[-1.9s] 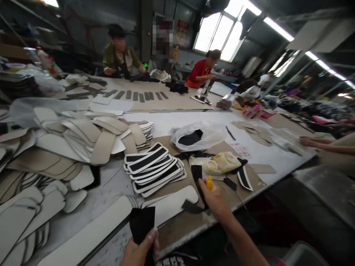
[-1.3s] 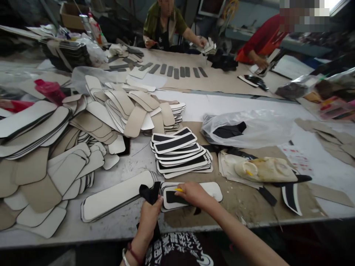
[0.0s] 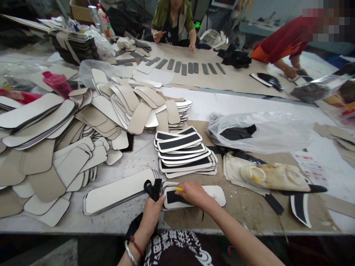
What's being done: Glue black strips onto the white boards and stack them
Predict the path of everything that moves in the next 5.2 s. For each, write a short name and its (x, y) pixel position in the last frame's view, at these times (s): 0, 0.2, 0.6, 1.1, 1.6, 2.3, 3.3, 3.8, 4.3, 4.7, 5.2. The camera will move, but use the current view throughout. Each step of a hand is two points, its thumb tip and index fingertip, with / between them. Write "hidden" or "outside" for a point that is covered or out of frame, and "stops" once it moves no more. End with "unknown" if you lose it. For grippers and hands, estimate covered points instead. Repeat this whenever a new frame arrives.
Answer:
yellow-handled glue brush: (180, 190) (180, 190) (179, 190) (178, 190) (225, 197) (221, 190) (235, 194) (248, 199) (271, 207) (250, 207) (242, 210)
bunch of black strips: (153, 190) (152, 190) (153, 188) (154, 188) (155, 185) (156, 185) (158, 182) (155, 185) (151, 189) (147, 193) (144, 198)
black strip: (175, 197) (175, 197) (177, 197) (176, 198) (191, 197) (190, 196) (194, 196) (199, 199) (206, 203) (196, 209) (187, 210)
white board: (195, 197) (195, 197) (195, 197) (195, 197) (194, 198) (196, 197) (202, 196) (207, 201) (215, 209) (201, 218) (194, 221)
right hand: (177, 193)/(179, 192) (177, 193)/(179, 192) (176, 193)/(179, 192) (177, 195)/(180, 192) (219, 198)/(220, 200) (217, 193)/(217, 192) (229, 188)/(226, 190) (255, 181)/(249, 181) (252, 198)/(249, 200) (237, 199)/(235, 201) (230, 202)/(231, 209)

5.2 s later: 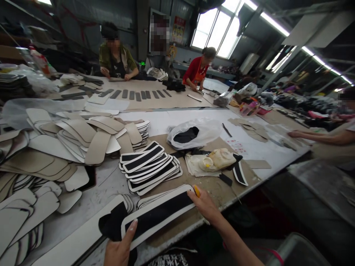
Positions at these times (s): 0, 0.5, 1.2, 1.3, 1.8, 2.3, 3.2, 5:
yellow-handled glue brush: (197, 192) (195, 193) (200, 200) (200, 199) (195, 194) (192, 191) (189, 197) (222, 151)
bunch of black strips: (113, 224) (115, 224) (117, 219) (117, 218) (112, 221) (111, 222) (106, 226) hidden
black strip: (159, 214) (159, 215) (160, 216) (160, 214) (158, 208) (161, 206) (158, 209) (147, 151)
white board: (159, 215) (159, 216) (160, 217) (160, 214) (158, 209) (161, 207) (158, 209) (147, 151)
left hand: (135, 217)/(124, 208) (137, 218)/(129, 209) (133, 217)/(129, 209) (130, 216)/(128, 209) (134, 219)/(130, 225) (123, 219)/(129, 219) (123, 221)/(124, 231) unknown
right hand: (188, 190)/(192, 196) (187, 191)/(192, 198) (190, 190)/(189, 197) (189, 189)/(189, 196) (183, 190)/(185, 195) (181, 190)/(183, 195) (177, 183)/(184, 193) (220, 150)/(220, 151)

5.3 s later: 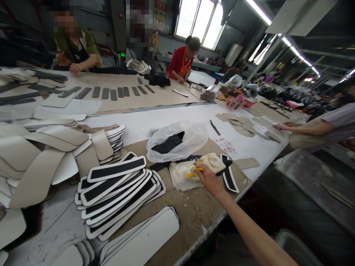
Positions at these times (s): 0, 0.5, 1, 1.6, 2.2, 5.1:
yellow-handled glue brush: (199, 169) (207, 166) (220, 176) outside (172, 239) hidden
white board: (144, 240) (144, 240) (137, 252) outside outside hidden
right hand: (197, 169)/(196, 168) (204, 165)/(203, 166) (215, 178)/(216, 174) outside (170, 241)/(168, 234) unknown

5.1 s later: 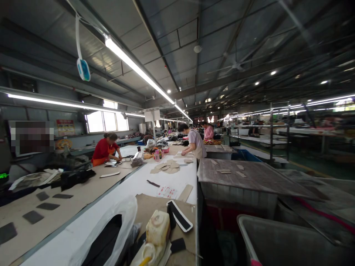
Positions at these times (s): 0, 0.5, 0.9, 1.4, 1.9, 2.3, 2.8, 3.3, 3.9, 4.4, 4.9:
yellow-handled glue brush: hidden hidden (148, 264) outside hidden hidden hidden outside outside outside outside

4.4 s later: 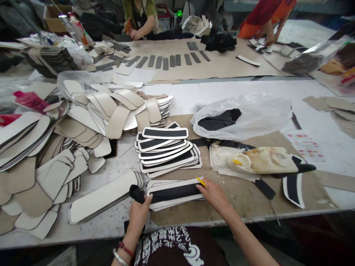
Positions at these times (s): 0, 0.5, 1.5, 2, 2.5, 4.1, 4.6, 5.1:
yellow-handled glue brush: (202, 183) (205, 183) (206, 201) (193, 212) (218, 189) (223, 195) (221, 199) (233, 211)
bunch of black strips: (137, 194) (137, 194) (135, 199) (136, 198) (131, 205) (127, 214) (131, 217) (123, 216)
black strip: (175, 193) (175, 192) (174, 193) (175, 192) (176, 198) (176, 196) (177, 196) (177, 205)
white board: (175, 194) (175, 194) (174, 196) (175, 194) (176, 201) (178, 199) (178, 198) (178, 207)
left hand: (151, 195)/(149, 203) (151, 194)/(149, 203) (150, 200)/(147, 205) (151, 199)/(150, 207) (148, 207)/(144, 207) (147, 216)/(145, 209) (150, 217)/(148, 211) (147, 220)/(140, 213)
right hand: (199, 185)/(200, 184) (200, 185)/(205, 187) (207, 197)/(201, 187) (195, 204)/(187, 194) (213, 187)/(210, 188) (214, 189)/(218, 197) (213, 192)/(218, 201) (220, 189)/(222, 199)

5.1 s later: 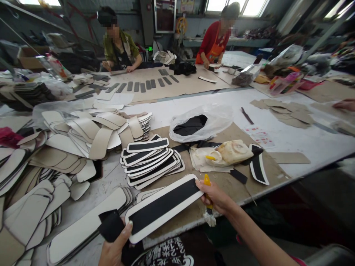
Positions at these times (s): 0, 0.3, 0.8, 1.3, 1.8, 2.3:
yellow-handled glue brush: (208, 197) (206, 195) (186, 195) (187, 169) (169, 198) (187, 190)
bunch of black strips: (112, 225) (113, 227) (93, 230) (96, 186) (133, 212) (133, 213)
black strip: (164, 206) (164, 205) (151, 201) (145, 152) stops
white board: (164, 207) (164, 206) (151, 202) (145, 152) stops
white board: hidden hidden (138, 203) (138, 203) (160, 195) (160, 197)
left hand: (135, 221)/(129, 221) (134, 219)/(130, 220) (111, 218)/(114, 226) (115, 184)/(117, 189) (145, 213)/(147, 227) (145, 213)/(148, 226)
right hand: (195, 180)/(200, 191) (194, 181)/(198, 190) (175, 178)/(181, 190) (178, 157)/(176, 164) (170, 188)/(166, 197) (181, 189)/(182, 191)

